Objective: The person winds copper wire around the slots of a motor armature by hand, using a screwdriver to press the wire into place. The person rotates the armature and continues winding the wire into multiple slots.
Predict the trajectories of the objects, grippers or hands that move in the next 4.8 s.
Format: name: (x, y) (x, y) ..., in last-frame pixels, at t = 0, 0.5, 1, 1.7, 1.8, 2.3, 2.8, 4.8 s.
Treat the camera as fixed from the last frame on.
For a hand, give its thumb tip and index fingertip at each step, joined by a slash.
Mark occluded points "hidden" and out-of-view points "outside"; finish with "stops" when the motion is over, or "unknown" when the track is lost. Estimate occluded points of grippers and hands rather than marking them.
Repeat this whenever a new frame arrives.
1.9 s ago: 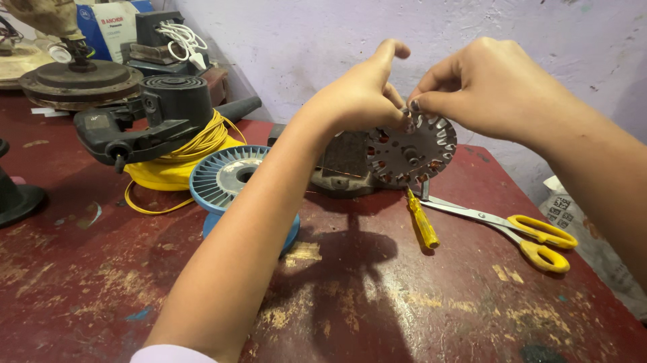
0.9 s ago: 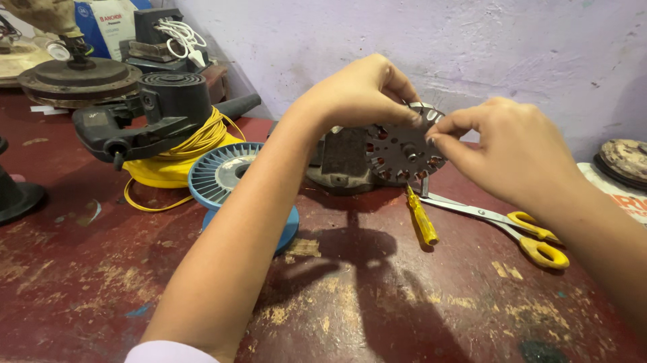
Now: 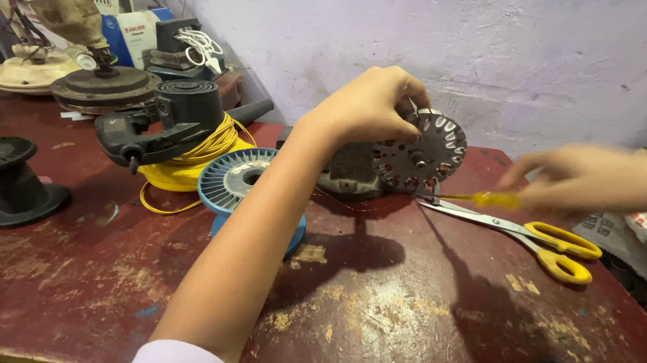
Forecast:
yellow-handled screwdriver: (473, 199) (552, 70) (527, 62) (552, 63) (542, 63) (532, 64) (522, 63) (456, 29)
left hand: (410, 137)/(422, 110) (405, 137)/(414, 99) (399, 137)/(407, 100) (407, 137)/(413, 98) stops
right hand: (517, 200)/(516, 194) (638, 6)/outside outside/(598, 22) outside/(624, 15) outside/(625, 13) outside/(613, 21) outside/(609, 22) outside

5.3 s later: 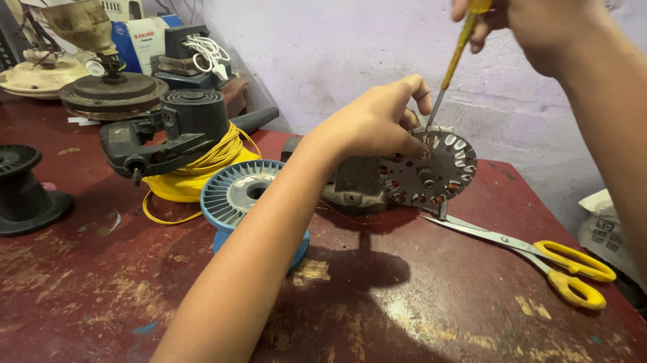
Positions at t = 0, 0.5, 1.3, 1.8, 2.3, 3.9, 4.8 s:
yellow-handled screwdriver: (463, 38) (465, 39) (464, 43) (449, 63) (443, 62) (481, 49) (502, 83)
left hand: (422, 158)/(422, 111) (419, 157)/(419, 112) (419, 156)/(420, 112) (413, 157)/(416, 113) (411, 156)/(414, 115) (410, 154)/(419, 147) (420, 152)/(422, 146)
right hand: outside/(466, 12) outside/(469, 10) outside/(456, 15) outside/(452, 33) outside/(442, 36) outside/(496, 30) (504, 42)/(516, 47)

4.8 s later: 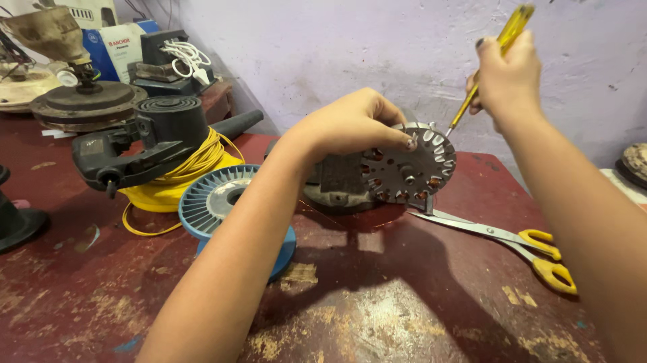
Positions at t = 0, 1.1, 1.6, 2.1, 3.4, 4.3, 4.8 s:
yellow-handled screwdriver: (483, 77) (460, 176) (452, 184) (439, 194) stops
thin copper wire: (346, 226) (344, 221) hidden hidden (405, 179) (405, 165) (405, 163)
left hand: (407, 148)/(408, 142) (390, 146)/(400, 129) (389, 147)/(371, 127) (349, 160)/(379, 131) (386, 134)/(406, 121) (390, 132)/(407, 126) (390, 135)/(410, 130)
right hand: (483, 36)/(495, 41) (469, 132)/(467, 142) (447, 151)/(450, 165) (444, 137)/(462, 150) (460, 138)/(457, 139) (457, 109)/(452, 106) (456, 107)/(452, 105)

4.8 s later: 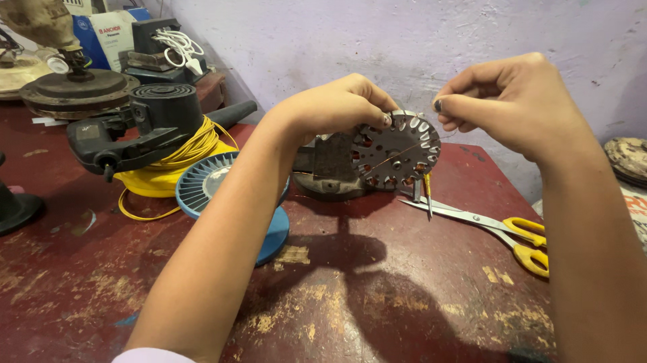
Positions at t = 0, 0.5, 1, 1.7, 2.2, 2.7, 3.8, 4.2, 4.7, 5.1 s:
thin copper wire: (396, 155) (398, 154) (398, 165) (398, 165) (393, 166) (349, 164) (343, 163) (340, 164) (342, 165) (343, 170)
left hand: (382, 127)/(401, 123) (398, 128)/(403, 123) (391, 127)/(400, 120) (393, 130)/(399, 115) (395, 130)/(399, 115) (394, 129)/(400, 117) (395, 132)/(399, 116) (392, 132)/(397, 116) (390, 131)/(400, 117) (388, 135)/(402, 74)
right hand: (445, 100)/(441, 98) (439, 101)/(436, 99) (449, 116)/(444, 113) (444, 109)/(439, 108) (439, 100)/(435, 108) (444, 125)/(442, 118) (427, 107)/(421, 103) (421, 105)/(415, 105) (423, 103)/(415, 107) (418, 106)/(416, 116)

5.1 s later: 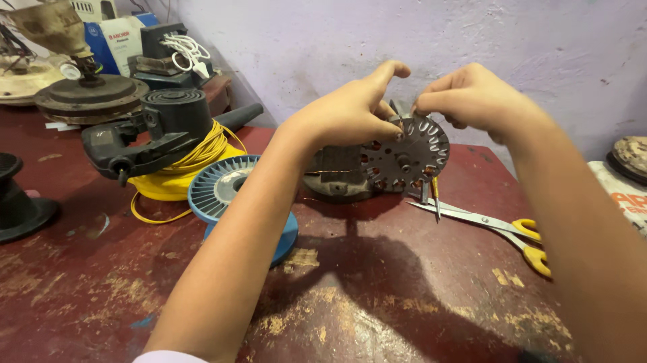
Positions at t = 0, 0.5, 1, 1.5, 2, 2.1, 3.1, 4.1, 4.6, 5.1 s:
thin copper wire: (349, 170) (358, 172) (363, 168) (389, 175) (416, 157) (416, 157) (392, 172) (376, 189) (383, 185) (378, 177)
left hand: (394, 135)/(407, 75) (398, 134)/(413, 80) (403, 134)/(414, 87) (402, 132)/(418, 77) (402, 131)/(414, 86) (402, 132)/(414, 86) (407, 131)/(421, 74) (410, 134)/(420, 115) (411, 134)/(418, 120) (418, 131)/(409, 122)
right hand: (424, 106)/(422, 116) (409, 109)/(422, 109) (412, 105)/(428, 101) (425, 92)/(417, 105) (422, 92)/(412, 101) (422, 92)/(414, 100) (429, 101)/(423, 101) (437, 137)/(435, 127) (452, 127)/(452, 126) (444, 136)/(452, 132)

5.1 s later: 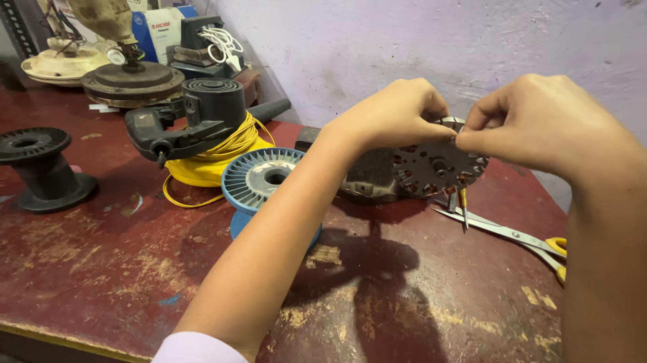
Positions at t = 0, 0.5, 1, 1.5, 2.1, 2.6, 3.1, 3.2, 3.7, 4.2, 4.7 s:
thin copper wire: (399, 182) (410, 170) (404, 157) (410, 162) (379, 164) (372, 166) (367, 168) (367, 165) (359, 162) (360, 155) (362, 153)
left hand: (446, 137)/(436, 128) (442, 140)/(431, 130) (442, 138)/(439, 126) (444, 136)/(440, 126) (439, 137)/(444, 128) (440, 137)/(444, 126) (445, 138)/(433, 129) (445, 139)/(430, 130) (437, 136)/(428, 99) (427, 131)/(431, 110) (434, 127)/(435, 106)
right hand: (473, 144)/(481, 141) (474, 126)/(470, 132) (475, 122)/(473, 125) (472, 121)/(471, 122) (470, 109)/(471, 108) (465, 110)/(465, 110) (456, 108)/(448, 117) (454, 108)/(445, 117) (442, 114)/(430, 117) (434, 110)/(421, 113) (436, 101)/(423, 108)

